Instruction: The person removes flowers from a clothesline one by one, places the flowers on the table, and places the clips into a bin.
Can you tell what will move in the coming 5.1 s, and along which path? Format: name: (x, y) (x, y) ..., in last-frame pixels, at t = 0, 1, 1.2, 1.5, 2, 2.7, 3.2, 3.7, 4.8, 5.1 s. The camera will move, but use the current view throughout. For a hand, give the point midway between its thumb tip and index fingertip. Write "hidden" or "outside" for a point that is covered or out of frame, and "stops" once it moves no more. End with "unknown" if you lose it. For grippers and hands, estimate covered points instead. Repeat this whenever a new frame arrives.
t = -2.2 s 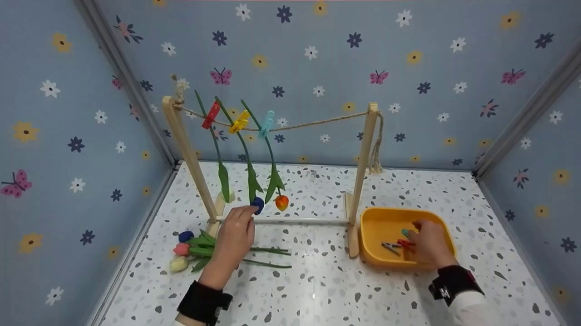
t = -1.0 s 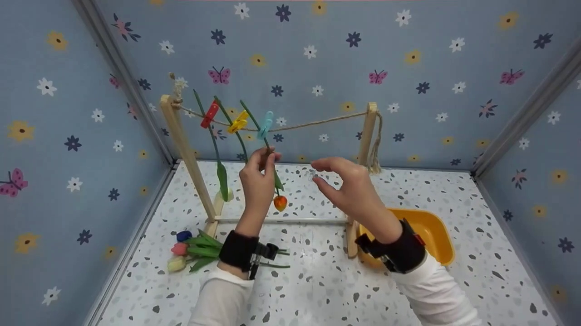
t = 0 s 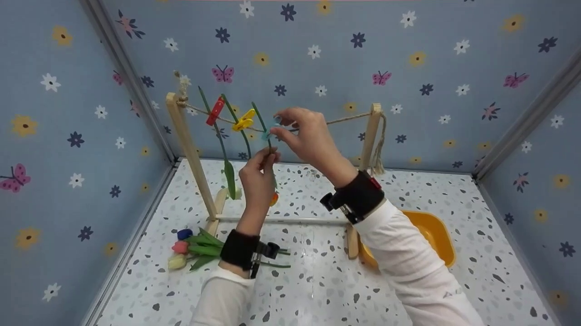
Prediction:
orange tulip: (271, 161) (270, 160) (272, 161) (277, 167) (273, 187) (232, 220) (224, 235) (228, 244) (229, 250) (229, 251)
light blue clothespin: (271, 130) (276, 120) (281, 115) (297, 125) (359, 142) (391, 187) (386, 211) (380, 223) (373, 243) (372, 245)
left hand: (269, 148) (270, 150) (271, 152) (278, 160) (274, 179) (242, 212) (240, 229) (243, 239) (243, 251) (243, 251)
right hand: (266, 120) (277, 114) (281, 112) (298, 114) (362, 141) (391, 184) (383, 208) (375, 220) (368, 241) (369, 244)

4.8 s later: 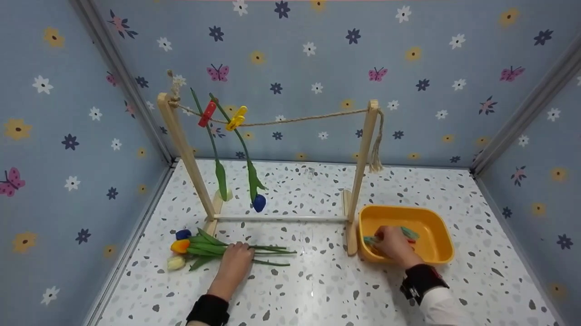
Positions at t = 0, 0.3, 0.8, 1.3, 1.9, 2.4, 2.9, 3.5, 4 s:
orange tulip: (227, 250) (226, 251) (225, 252) (197, 251) stops
yellow clothespin: (236, 119) (236, 119) (236, 119) (236, 119) (236, 119) (236, 119) (237, 124) (236, 125) (246, 105)
left hand: (242, 250) (242, 251) (241, 251) (246, 200) (243, 142) (243, 145) (238, 147) stops
right hand: (367, 237) (368, 241) (367, 236) (356, 208) (318, 189) (264, 135) (230, 116) (233, 117) (250, 98)

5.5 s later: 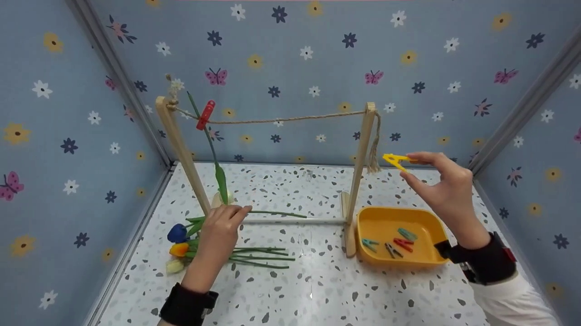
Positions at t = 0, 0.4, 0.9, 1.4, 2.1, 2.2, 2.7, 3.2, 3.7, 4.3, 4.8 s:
blue tulip: (234, 214) (228, 229) (235, 240) (234, 248) (233, 252) (232, 252) (232, 252) (238, 249) stops
yellow clothespin: (396, 161) (390, 191) (385, 213) (380, 223) (374, 227) (374, 227) (374, 227) hidden hidden hidden hidden
left hand: (237, 207) (240, 224) (244, 235) (244, 240) (243, 245) (243, 246) (242, 245) (232, 196) (206, 145) (213, 146) (212, 148)
right hand: (398, 162) (389, 189) (382, 211) (376, 218) (370, 224) (371, 225) (368, 218) (343, 208) (307, 189) (250, 138) (210, 111)

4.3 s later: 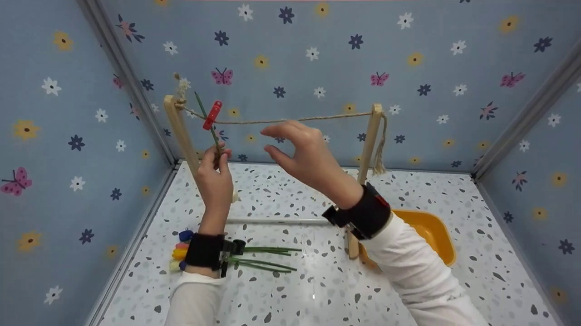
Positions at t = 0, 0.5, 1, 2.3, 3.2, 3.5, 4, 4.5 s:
white tulip: (219, 156) (218, 157) (217, 157) (232, 169) (236, 225) (235, 236) (234, 247) (237, 250)
red clothespin: (212, 115) (212, 115) (213, 121) (263, 103) (409, 163) (414, 183) (422, 214) (422, 228)
left hand: (219, 145) (217, 147) (217, 147) (229, 160) (250, 220) (248, 231) (246, 244) (245, 249)
right hand: (257, 138) (217, 111) (208, 113) (265, 89) (414, 164) (415, 184) (421, 210) (420, 222)

